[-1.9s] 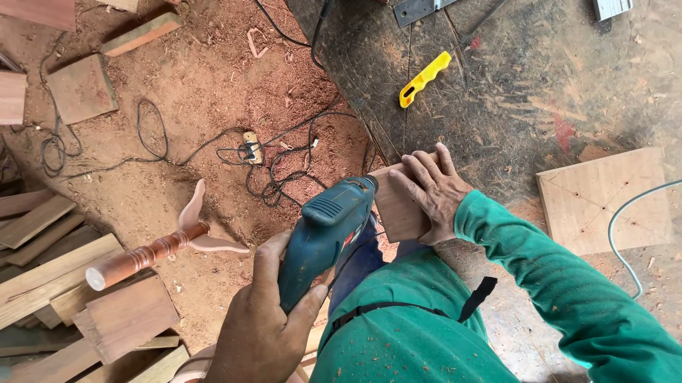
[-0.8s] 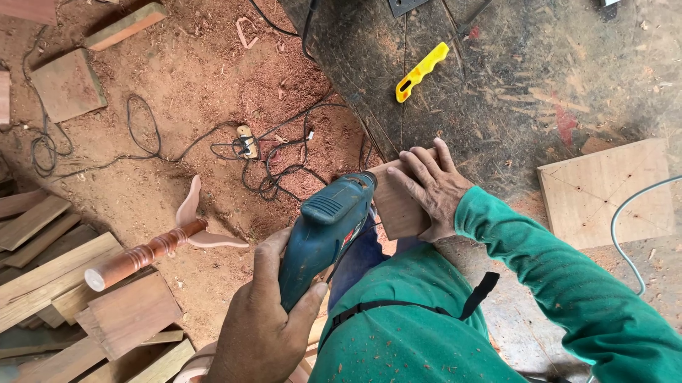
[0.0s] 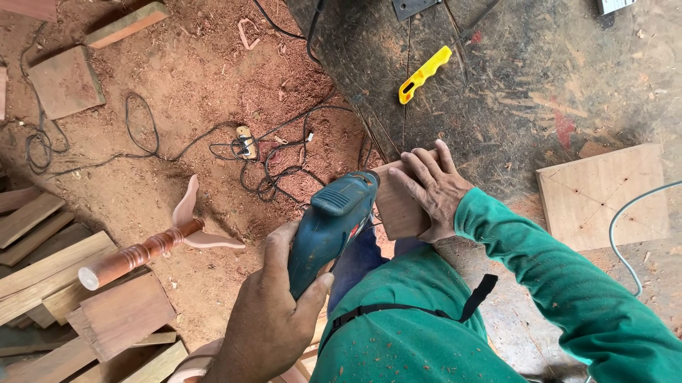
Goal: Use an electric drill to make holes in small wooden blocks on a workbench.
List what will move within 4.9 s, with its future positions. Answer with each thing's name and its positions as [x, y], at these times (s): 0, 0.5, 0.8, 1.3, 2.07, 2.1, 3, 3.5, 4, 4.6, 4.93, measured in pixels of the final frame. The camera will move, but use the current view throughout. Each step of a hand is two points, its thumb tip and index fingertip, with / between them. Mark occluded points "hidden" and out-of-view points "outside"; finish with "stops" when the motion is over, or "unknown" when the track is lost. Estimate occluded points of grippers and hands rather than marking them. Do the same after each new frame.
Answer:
blue electric drill: [330, 226] [333, 233] [314, 255] [314, 285] [332, 278] [331, 278] [345, 276] [350, 268] [354, 264] stops
square wooden block: [412, 195] [409, 196] [406, 194] [409, 161] stops
left hand: [322, 284]/[298, 224] [325, 295]/[297, 233] [303, 329]/[275, 257] [304, 360]/[272, 297] [322, 351]/[293, 288] [322, 351]/[293, 288] [340, 347]/[308, 284] [343, 339]/[312, 274] [346, 334]/[316, 268] [350, 328]/[320, 265] [349, 324]/[323, 263]
right hand: [426, 236]/[394, 170] [432, 236]/[392, 173] [428, 234]/[391, 171] [422, 205]/[389, 134] [420, 206]/[390, 136] [419, 206]/[390, 136] [420, 207]/[390, 138] stops

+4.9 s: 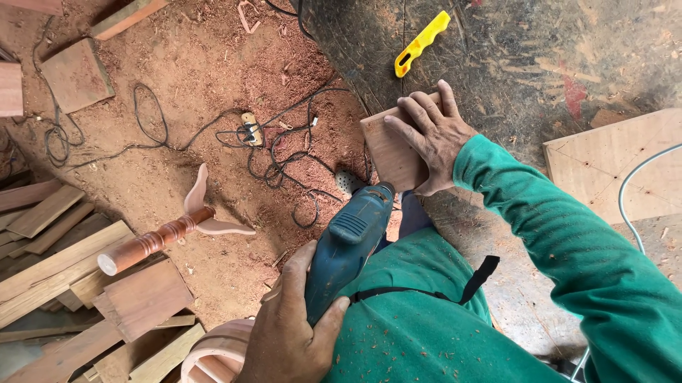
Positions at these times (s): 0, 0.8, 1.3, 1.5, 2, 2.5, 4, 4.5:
blue electric drill: [347, 244] [288, 264] [286, 259] [291, 259] [319, 260] [323, 250] [304, 269] [315, 264]
square wooden block: [411, 140] [413, 144] [418, 145] [430, 138] [439, 145] [469, 126] [517, 74] [517, 74]
square wooden block: [621, 170] [621, 170] [621, 170] [621, 170] [621, 170] [621, 170] [473, 190] [536, 203]
left hand: [340, 307]/[312, 246] [278, 339]/[246, 284] [291, 298]/[268, 275] [295, 297]/[276, 271] [318, 298]/[300, 265] [321, 288]/[300, 256] [304, 324]/[278, 279] [314, 311]/[286, 272]
right hand: [423, 192]/[388, 120] [429, 189]/[391, 116] [400, 195]/[401, 114] [454, 139]/[519, 78] [408, 185]/[394, 144] [452, 178]/[469, 145] [431, 225]/[476, 164] [598, 214]/[605, 183]

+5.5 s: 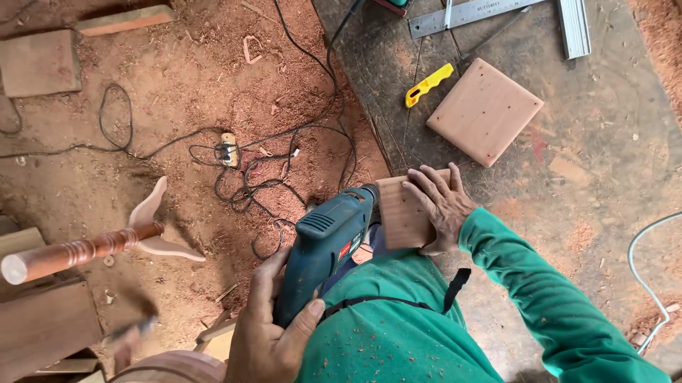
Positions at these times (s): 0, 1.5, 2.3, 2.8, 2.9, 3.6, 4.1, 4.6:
blue electric drill: [324, 245] [358, 220] [364, 216] [367, 216] [367, 216] [370, 216] [378, 216] [325, 256]
square wooden block: [417, 210] [409, 216] [406, 217] [408, 218] [408, 217] [409, 219] [408, 216] [405, 198]
left hand: [314, 309]/[294, 251] [340, 276]/[330, 211] [346, 271]/[337, 207] [350, 271]/[340, 205] [349, 270]/[341, 204] [355, 266]/[346, 205] [365, 266]/[351, 205] [309, 332]/[285, 257]
right hand: [428, 254]/[406, 182] [422, 257]/[401, 191] [419, 262]/[398, 194] [418, 261]/[399, 194] [420, 257]/[399, 192] [419, 261]/[401, 193] [421, 258]/[399, 195] [416, 240]/[398, 172]

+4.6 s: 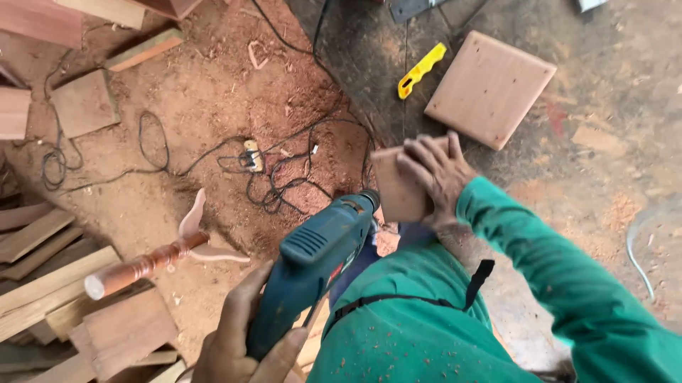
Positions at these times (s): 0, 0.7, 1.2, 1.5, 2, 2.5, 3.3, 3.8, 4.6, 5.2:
blue electric drill: [309, 264] [327, 276] [329, 275] [330, 275] [350, 275] [350, 265] [353, 259] [355, 260] [356, 263] [324, 288]
left hand: [295, 341]/[269, 269] [318, 347]/[292, 283] [319, 345]/[295, 284] [320, 344]/[296, 282] [338, 346]/[311, 278] [338, 329]/[312, 262] [339, 321]/[318, 255] [340, 320]/[320, 256] [345, 319]/[325, 257] [310, 366]/[283, 287]
right hand: [432, 223]/[401, 154] [424, 215]/[395, 148] [425, 217]/[395, 150] [427, 218]/[395, 149] [424, 217]/[397, 151] [422, 216]/[397, 154] [422, 218]/[398, 156] [426, 220]/[397, 156] [431, 219]/[395, 160] [433, 216]/[388, 167]

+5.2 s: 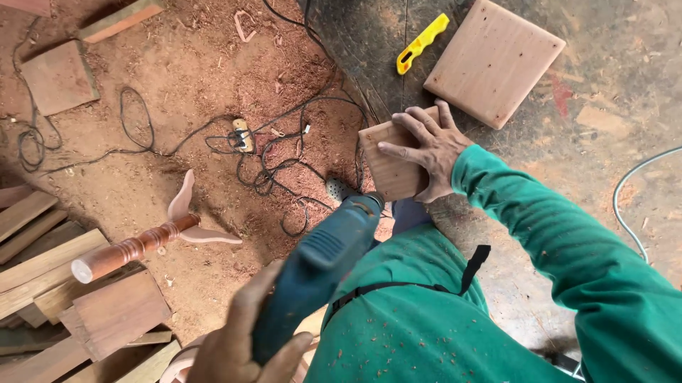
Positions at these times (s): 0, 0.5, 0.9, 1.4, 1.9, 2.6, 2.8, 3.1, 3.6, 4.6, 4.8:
blue electric drill: [317, 268] [283, 257] [287, 257] [303, 244] [321, 227] [322, 224] [323, 224] [326, 224] [328, 222] [338, 213] [339, 214]
square wooden block: [406, 154] [432, 173] [425, 166] [427, 171] [420, 180] [417, 182] [416, 184] stops
left hand: [303, 347]/[274, 268] [282, 311]/[251, 267] [286, 319]/[256, 271] [299, 311]/[271, 257] [316, 294]/[290, 232] [316, 290]/[292, 231] [318, 288]/[292, 231] [319, 291]/[291, 234] [318, 287]/[291, 229] [323, 277]/[299, 213] [326, 276]/[299, 214]
right hand: [428, 198]/[382, 148] [444, 200]/[476, 173] [426, 217]/[421, 142] [442, 214]/[417, 137] [449, 221]/[405, 159] [449, 221]/[404, 159] [447, 220]/[405, 159] [446, 223]/[405, 160] [445, 224]/[404, 162] [447, 229]/[403, 168] [446, 229]/[405, 169]

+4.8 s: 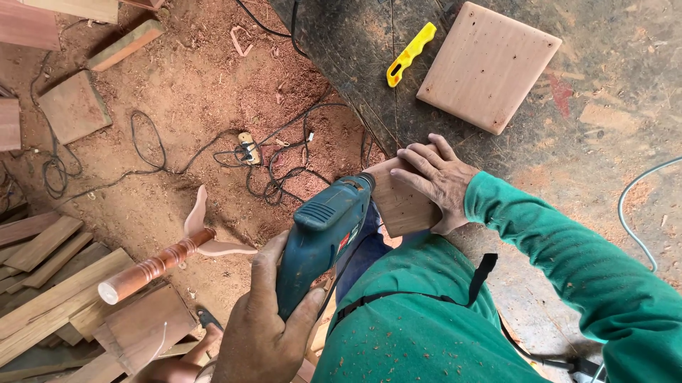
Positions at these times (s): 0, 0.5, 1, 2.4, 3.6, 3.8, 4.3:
blue electric drill: [323, 232] [325, 231] [326, 229] [330, 239] [311, 272] [315, 270] [320, 268]
square wooden block: [409, 190] [409, 191] [409, 190] [421, 192] [406, 159] stops
left hand: [313, 297]/[283, 236] [316, 299]/[286, 235] [316, 295]/[290, 231] [329, 292]/[306, 227] [306, 345]/[279, 283] [309, 341]/[283, 279] [314, 340]/[286, 278]
right hand: [443, 229]/[395, 173] [445, 229]/[394, 175] [444, 229]/[395, 174] [445, 226]/[402, 174] [426, 201]/[391, 136] stops

